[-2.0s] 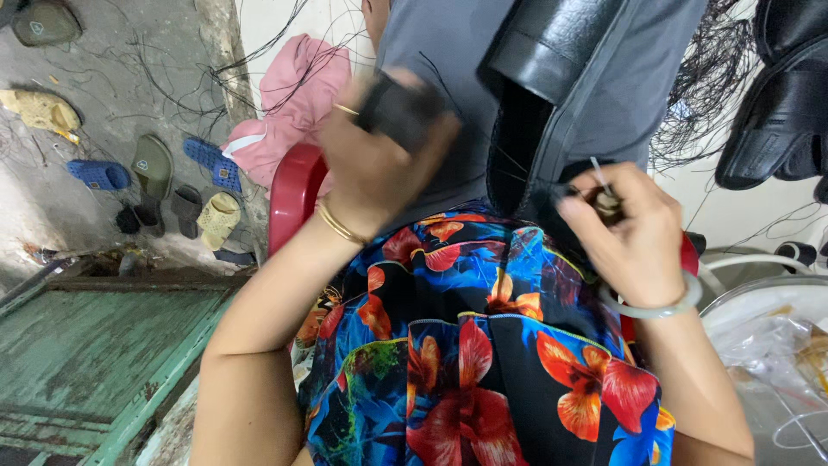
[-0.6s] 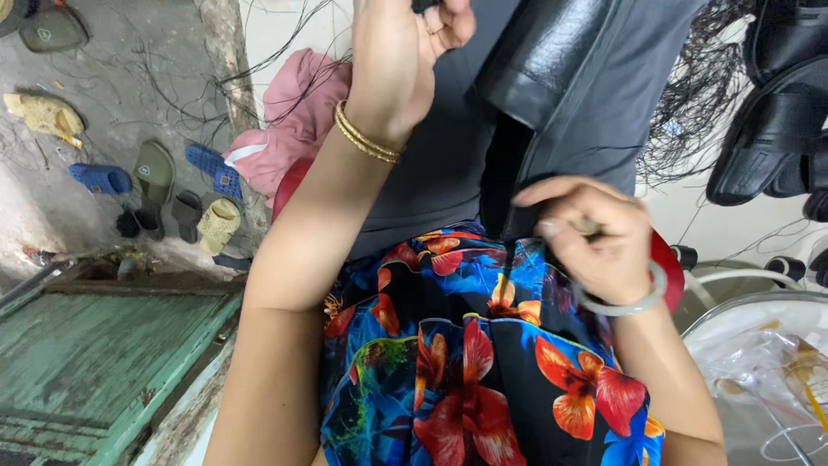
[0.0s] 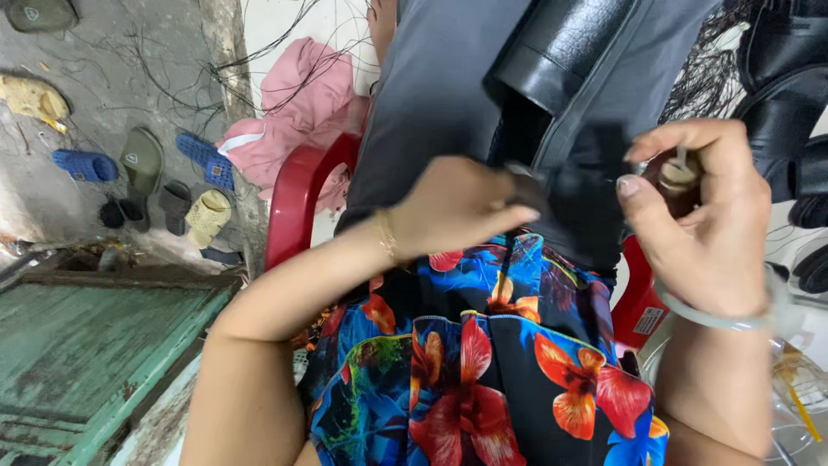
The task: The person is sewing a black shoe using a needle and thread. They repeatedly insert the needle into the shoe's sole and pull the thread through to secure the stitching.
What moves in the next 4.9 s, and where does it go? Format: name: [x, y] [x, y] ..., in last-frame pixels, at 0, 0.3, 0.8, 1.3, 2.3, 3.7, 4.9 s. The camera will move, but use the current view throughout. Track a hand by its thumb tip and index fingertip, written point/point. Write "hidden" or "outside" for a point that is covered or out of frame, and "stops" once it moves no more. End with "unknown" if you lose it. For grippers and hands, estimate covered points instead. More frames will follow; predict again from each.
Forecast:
wooden-handled sewing awl: [678, 171] [575, 194] [573, 199] [568, 193] hidden [580, 263] [602, 209]
black sewing thread: [503, 162] [502, 169] [513, 179] [517, 171] [537, 155] [524, 157] [526, 172]
left hand: [528, 209]/[475, 206] [247, 25]/[231, 26] [521, 223]/[500, 151] [522, 222]/[501, 152] [531, 218]/[495, 188] [546, 269]/[539, 242] [492, 34]/[485, 58]
right hand: [635, 174]/[652, 161] [581, 216]/[565, 169] [584, 218]/[560, 174] [554, 205]/[564, 175] [592, 208]/[568, 151] [585, 233]/[556, 197] [561, 191]/[566, 214]

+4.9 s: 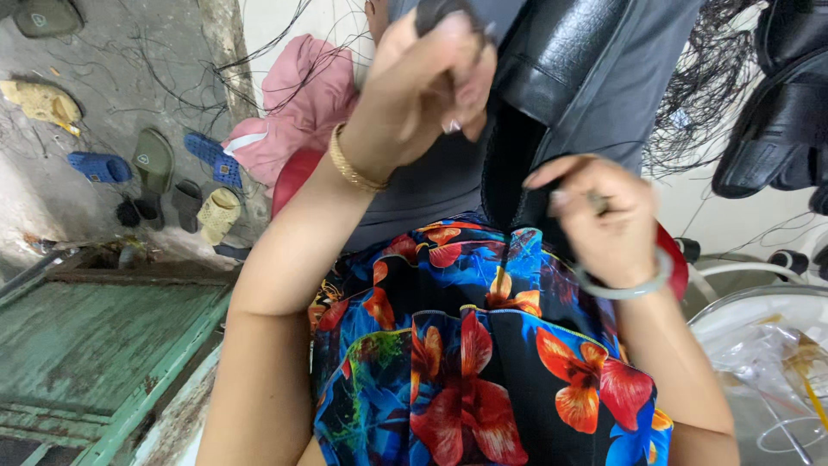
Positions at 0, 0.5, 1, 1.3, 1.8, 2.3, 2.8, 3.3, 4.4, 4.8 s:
black leather slide sandal: [543, 88] [543, 80] [543, 80] [549, 81] [556, 81] [544, 81] [552, 85] [547, 82] [567, 60] [554, 62]
wooden-handled sewing awl: [596, 203] [636, 198] [572, 187] [574, 189] [580, 189] [574, 184] [570, 185] [631, 233] [578, 194] [592, 200]
black sewing thread: [517, 168] [507, 163] [499, 159] [513, 173] [519, 162] [505, 178] [517, 177] [568, 197] [559, 145] [538, 159]
left hand: [475, 30]/[472, 54] [532, 189]/[501, 164] [334, 63]/[302, 67] [523, 221]/[492, 149] [519, 213]/[508, 139] [502, 212]/[501, 190] [510, 181]/[498, 170] [518, 175]/[549, 151] [547, 164]/[502, 138] [478, 163]/[459, 151]
right hand: [556, 186]/[561, 209] [590, 176]/[592, 193] [581, 210]/[559, 166] [587, 210]/[562, 170] [567, 200]/[563, 173] [561, 192]/[582, 182] [565, 191]/[553, 151] [649, 261]/[627, 211] [603, 133]/[591, 160] [607, 149]/[596, 168]

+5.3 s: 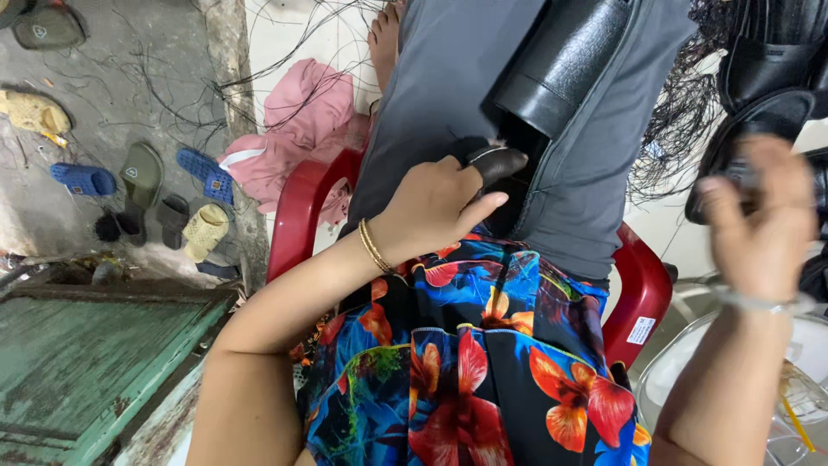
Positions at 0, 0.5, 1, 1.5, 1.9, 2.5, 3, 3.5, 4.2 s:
black leather slide sandal: [550, 101] [541, 111] [546, 117] [538, 109] [538, 109] [537, 112] [538, 109] [541, 109] [548, 120]
wooden-handled sewing awl: [743, 179] [599, 201] [574, 230] [677, 227] [568, 209] [565, 209] [561, 209] [549, 197] hidden
black sewing thread: [569, 185] [503, 177] [516, 176] [585, 185] [498, 183] [510, 192] [510, 187] [509, 189] [566, 214]
left hand: [502, 202]/[484, 178] [427, 129]/[387, 156] [508, 101]/[490, 126] [526, 233]/[499, 201] [313, 82]/[282, 111] [518, 235]/[488, 170] [504, 221]/[502, 168] [501, 198]/[488, 188] [518, 191]/[474, 195]
right hand: [701, 186]/[727, 150] [559, 187]/[567, 195] [534, 205]/[544, 236] [619, 204]/[620, 224] [577, 228]/[556, 184] [576, 220]/[548, 186] [546, 220]/[561, 201] [542, 204]/[537, 170] [649, 283]/[632, 229]

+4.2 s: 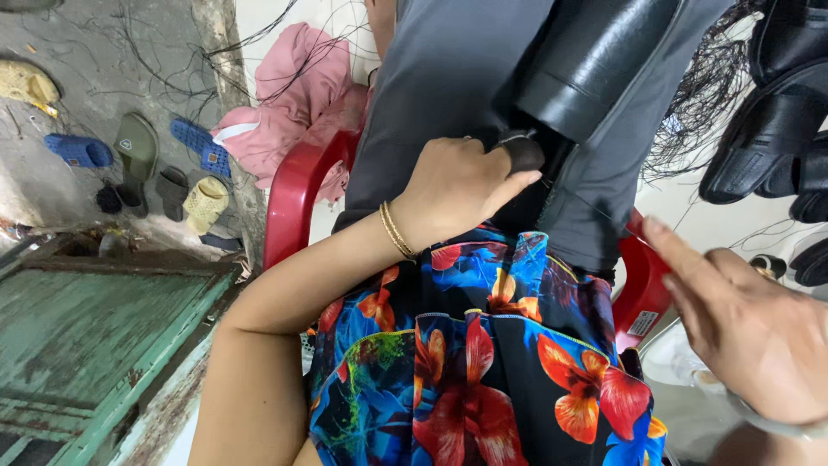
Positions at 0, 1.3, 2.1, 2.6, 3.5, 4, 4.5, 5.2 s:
black leather slide sandal: [572, 97] [572, 96] [586, 112] [573, 108] [613, 78] [582, 82] [568, 100] [575, 101]
wooden-handled sewing awl: hidden hidden [637, 221] [597, 216] [703, 87] [705, 92] [589, 211] [591, 207]
black sewing thread: [585, 201] [569, 184] [557, 178] [509, 142] [446, 96] [395, 119] [525, 187] [527, 184]
left hand: [534, 175]/[486, 179] [523, 181]/[469, 186] [526, 107]/[516, 120] [563, 77]/[547, 56] [283, 58]/[298, 25] [314, 108]/[275, 120] [534, 238]/[529, 146] [533, 236]/[535, 152]
right hand: [669, 275]/[655, 218] [632, 186]/[633, 162] [601, 211]/[601, 229] [563, 191]/[574, 217] [645, 58]/outside [659, 86]/[723, 9] [594, 232]/[576, 186] [599, 225]/[578, 179]

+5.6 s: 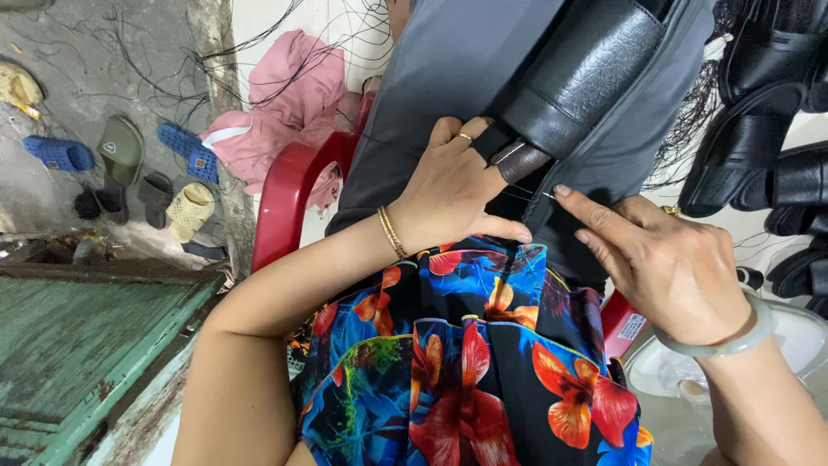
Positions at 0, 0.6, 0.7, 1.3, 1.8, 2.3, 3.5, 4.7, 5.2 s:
black leather slide sandal: [567, 110] [565, 110] [561, 106] [557, 107] [558, 109] [569, 119] [576, 121] [573, 126] [563, 119]
wooden-handled sewing awl: [580, 212] [568, 206] [563, 203] [557, 201] [553, 197] hidden [615, 210] [576, 263] [634, 228]
black sewing thread: [520, 190] [514, 192] [512, 189] [507, 190] [519, 185] [533, 200] [575, 194] [550, 247] [559, 202]
left hand: [525, 242]/[526, 157] [522, 243]/[520, 163] [520, 242]/[513, 161] [502, 226]/[495, 219] [515, 197]/[518, 161] [517, 211]/[498, 193] [567, 194]/[505, 181] [549, 294]/[548, 277] [517, 208]/[520, 163]
right hand: [586, 235]/[567, 188] [566, 222]/[558, 189] [557, 214]/[554, 190] [557, 212]/[551, 167] [566, 205]/[548, 169] [619, 261]/[590, 199] [584, 192]/[587, 205] [552, 261]/[548, 226] [604, 202]/[607, 186]

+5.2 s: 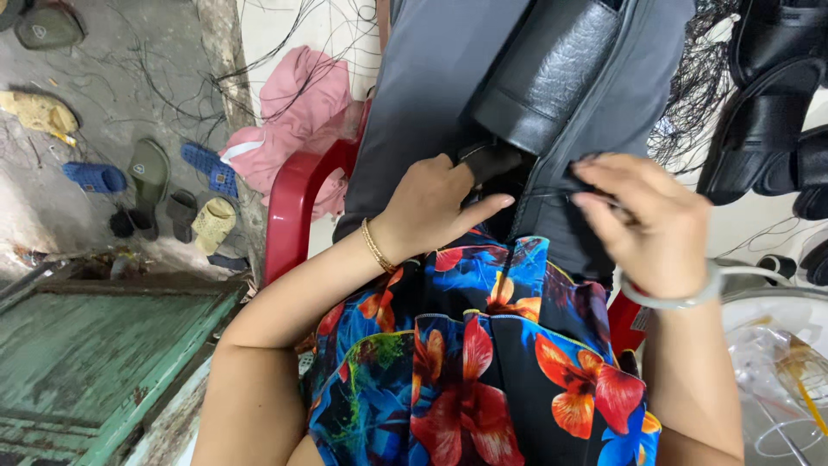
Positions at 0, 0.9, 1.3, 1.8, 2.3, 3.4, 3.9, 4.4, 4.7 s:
black leather slide sandal: [543, 110] [531, 90] [543, 89] [530, 109] [536, 110] [531, 113] [541, 113] [558, 114] [542, 110]
wooden-handled sewing awl: [621, 214] [592, 225] [576, 200] [626, 190] [564, 199] [555, 197] [546, 189] [581, 231] [603, 259]
black sewing thread: [546, 193] [515, 196] [508, 151] [487, 178] [503, 182] [491, 204] [506, 189] [533, 187] [537, 206]
left hand: [506, 201]/[507, 157] [438, 168]/[468, 173] [488, 41]/[467, 76] [411, 141]/[415, 145] [505, 230]/[464, 179] [492, 235]/[488, 216] [492, 188]/[489, 155] [506, 186]/[509, 173] [488, 175]/[461, 187]
right hand: [589, 190]/[592, 174] [556, 205]/[573, 221] [535, 177]/[557, 212] [615, 211]/[618, 172] [578, 216]/[551, 172] [549, 205]/[560, 191] [555, 201]/[543, 164] [706, 248]/[643, 212] [616, 269]/[594, 228]

